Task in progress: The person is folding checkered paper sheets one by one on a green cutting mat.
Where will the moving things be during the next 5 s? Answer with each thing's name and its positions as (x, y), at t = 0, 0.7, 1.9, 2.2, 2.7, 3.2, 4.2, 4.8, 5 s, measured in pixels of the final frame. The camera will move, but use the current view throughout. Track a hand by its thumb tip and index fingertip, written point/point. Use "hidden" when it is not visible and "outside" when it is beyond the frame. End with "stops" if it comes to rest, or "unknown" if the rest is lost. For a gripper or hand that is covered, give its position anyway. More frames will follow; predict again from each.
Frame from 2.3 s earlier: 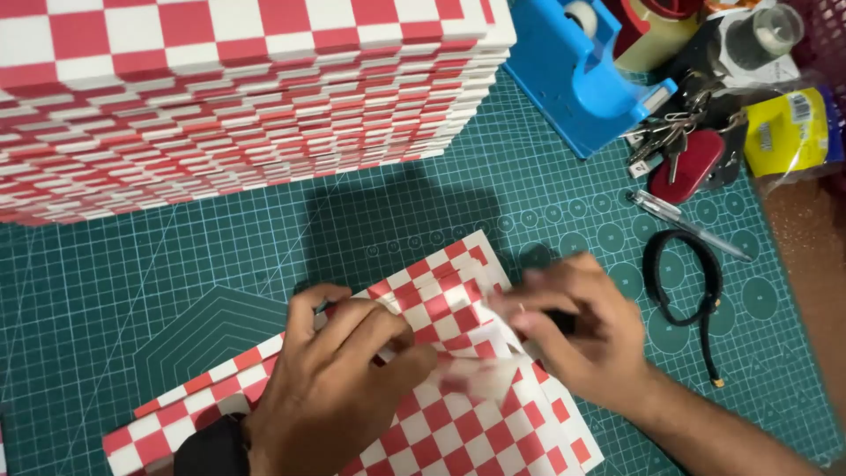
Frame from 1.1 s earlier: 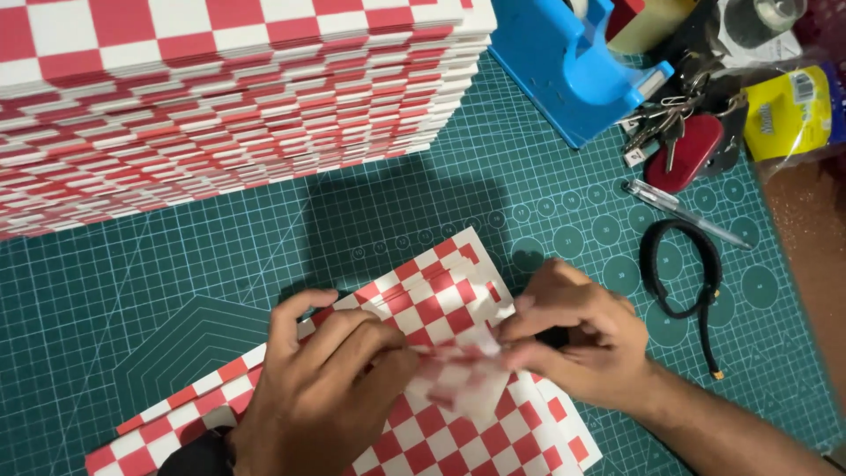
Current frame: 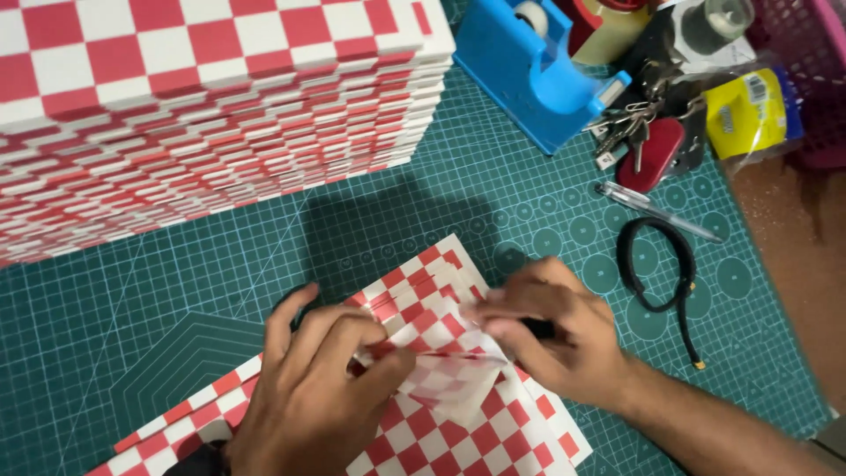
left hand: (373, 356)/(397, 361) (402, 361)/(403, 368) (388, 353)/(396, 361) (356, 351)/(388, 358) (377, 352)/(395, 356) (378, 347)/(393, 356) (357, 345)/(384, 370) (377, 341)/(392, 369) (380, 351)/(389, 362)
right hand: (488, 324)/(492, 299) (460, 319)/(468, 278) (463, 317)/(463, 277) (475, 316)/(472, 271) (471, 332)/(477, 307) (469, 336)/(489, 272) (463, 318)/(471, 267) (464, 318)/(467, 277) (464, 333)/(464, 312)

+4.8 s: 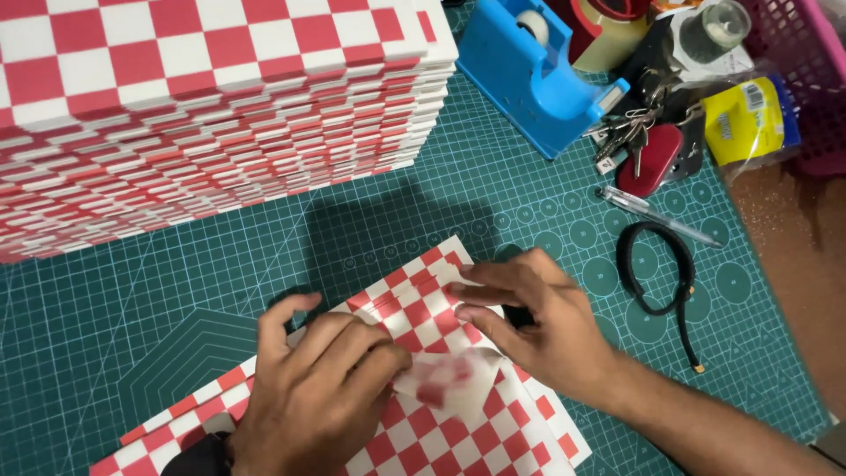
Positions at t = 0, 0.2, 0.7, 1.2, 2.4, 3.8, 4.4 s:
left hand: (380, 339)/(395, 366) (383, 349)/(392, 360) (401, 345)/(399, 352) (383, 349)/(396, 360) (392, 342)/(395, 352) (378, 341)/(391, 359) (378, 353)/(392, 347)
right hand: (465, 319)/(469, 278) (465, 333)/(466, 312) (470, 328)/(465, 305) (466, 323)/(465, 279) (487, 321)/(484, 302) (459, 322)/(468, 274) (466, 326)/(473, 293)

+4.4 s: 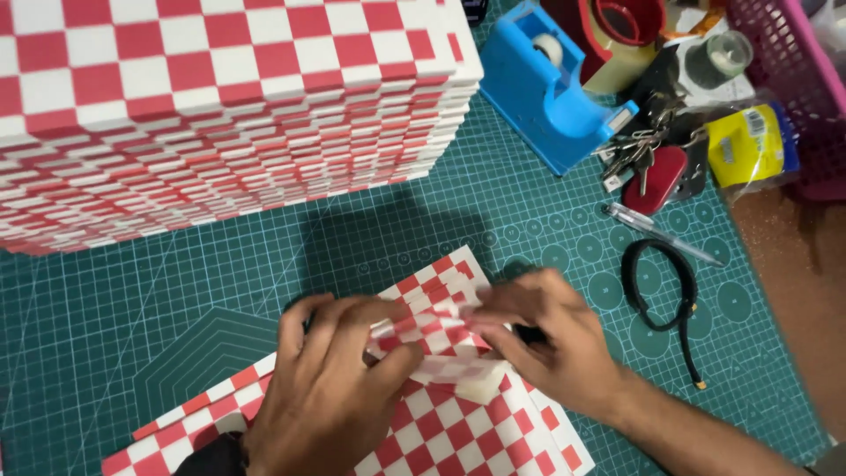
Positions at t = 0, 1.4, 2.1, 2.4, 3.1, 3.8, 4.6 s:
left hand: (392, 356)/(407, 351) (382, 348)/(405, 370) (382, 365)/(407, 359) (384, 342)/(401, 375) (390, 360)/(409, 357) (387, 346)/(404, 359) (383, 356)/(402, 368)
right hand: (478, 333)/(487, 301) (472, 326)/(477, 280) (475, 336)/(487, 289) (471, 325)/(477, 281) (474, 336)/(474, 314) (488, 327)/(494, 287) (467, 331)/(471, 292)

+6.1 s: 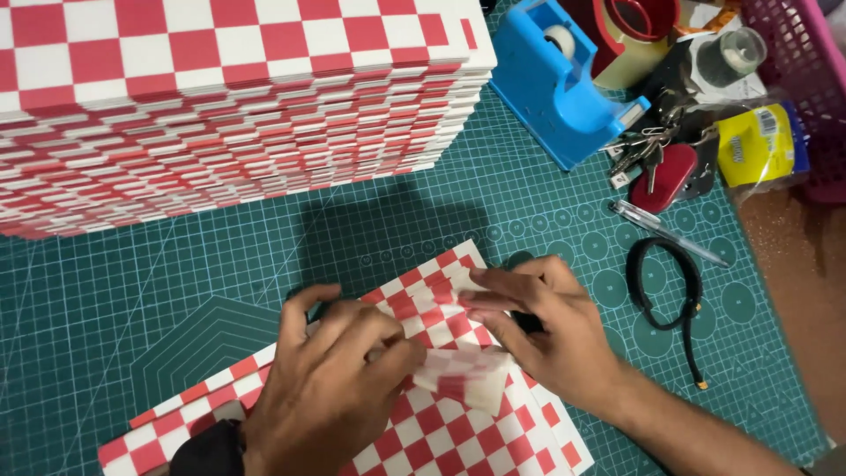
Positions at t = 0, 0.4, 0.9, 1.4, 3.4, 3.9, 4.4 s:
bundle of red-and-white checkered paper sheets: (412, 423) (416, 425) (416, 427) (411, 461) (139, 394) (123, 426) (192, 355)
thin batch of red-and-white checkered paper sheets: hidden hidden hidden (38, 389) (38, 389) (38, 389) (60, 375)
left hand: (393, 348)/(403, 360) (395, 341)/(408, 359) (397, 344)/(411, 345) (402, 386)/(423, 390) unknown
right hand: (478, 318)/(477, 282) (474, 323)/(476, 282) (504, 431)/(521, 293) (496, 430)/(477, 343) (289, 343)/(306, 369) (290, 355)/(320, 403) (344, 335)/(351, 306)

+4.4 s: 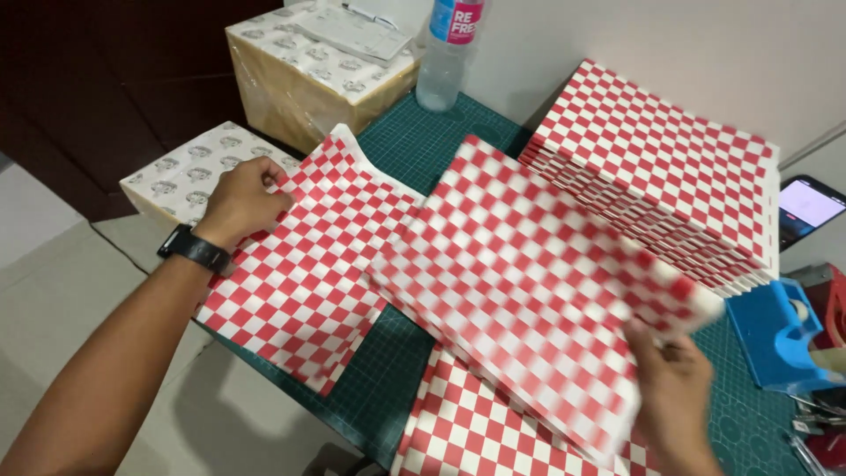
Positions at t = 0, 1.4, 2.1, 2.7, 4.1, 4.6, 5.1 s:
bundle of red-and-white checkered paper sheets: (529, 284) (588, 420) (584, 424) (623, 422) (638, 407) (657, 405) (639, 396)
thin batch of red-and-white checkered paper sheets: (311, 258) (469, 383) (480, 411) hidden hidden hidden hidden
left hand: (288, 198)/(286, 188) (623, 362)/(626, 353) (640, 364)/(657, 342) (538, 337)/(523, 292) (531, 340)/(523, 320) (523, 353)/(521, 320) (519, 365)/(511, 327)
right hand: (626, 327)/(624, 323) (697, 433)/(672, 406) (695, 433)/(675, 410) (761, 455)/(747, 428) outside outside/(813, 462) outside/(765, 463)

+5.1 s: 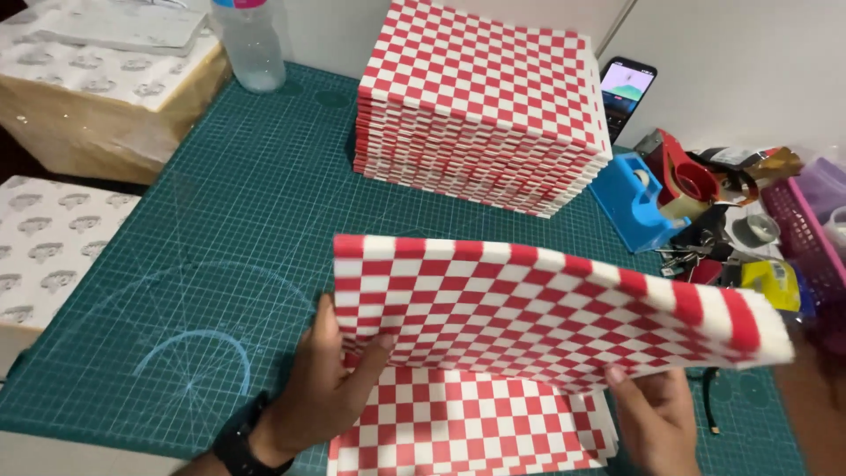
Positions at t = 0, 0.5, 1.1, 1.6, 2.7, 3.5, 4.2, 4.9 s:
bundle of red-and-white checkered paper sheets: (522, 315) (532, 154) (519, 36) (499, 69) (491, 58) (485, 59) (482, 84) (482, 84)
left hand: (395, 339)/(384, 302) (413, 144)/(398, 88) (435, 1)/outside (399, 36)/(397, 8) (388, 102)/(385, 79) (469, 138)/(485, 89) (469, 135)/(486, 92) (536, 278)/(540, 264)
right hand: (617, 371)/(640, 323) (668, 221)/(724, 129) (607, 34)/(621, 36) (582, 58)/(598, 66) (577, 88)/(583, 83) (526, 92)/(543, 102) (564, 119)/(568, 112) (577, 293)/(580, 267)

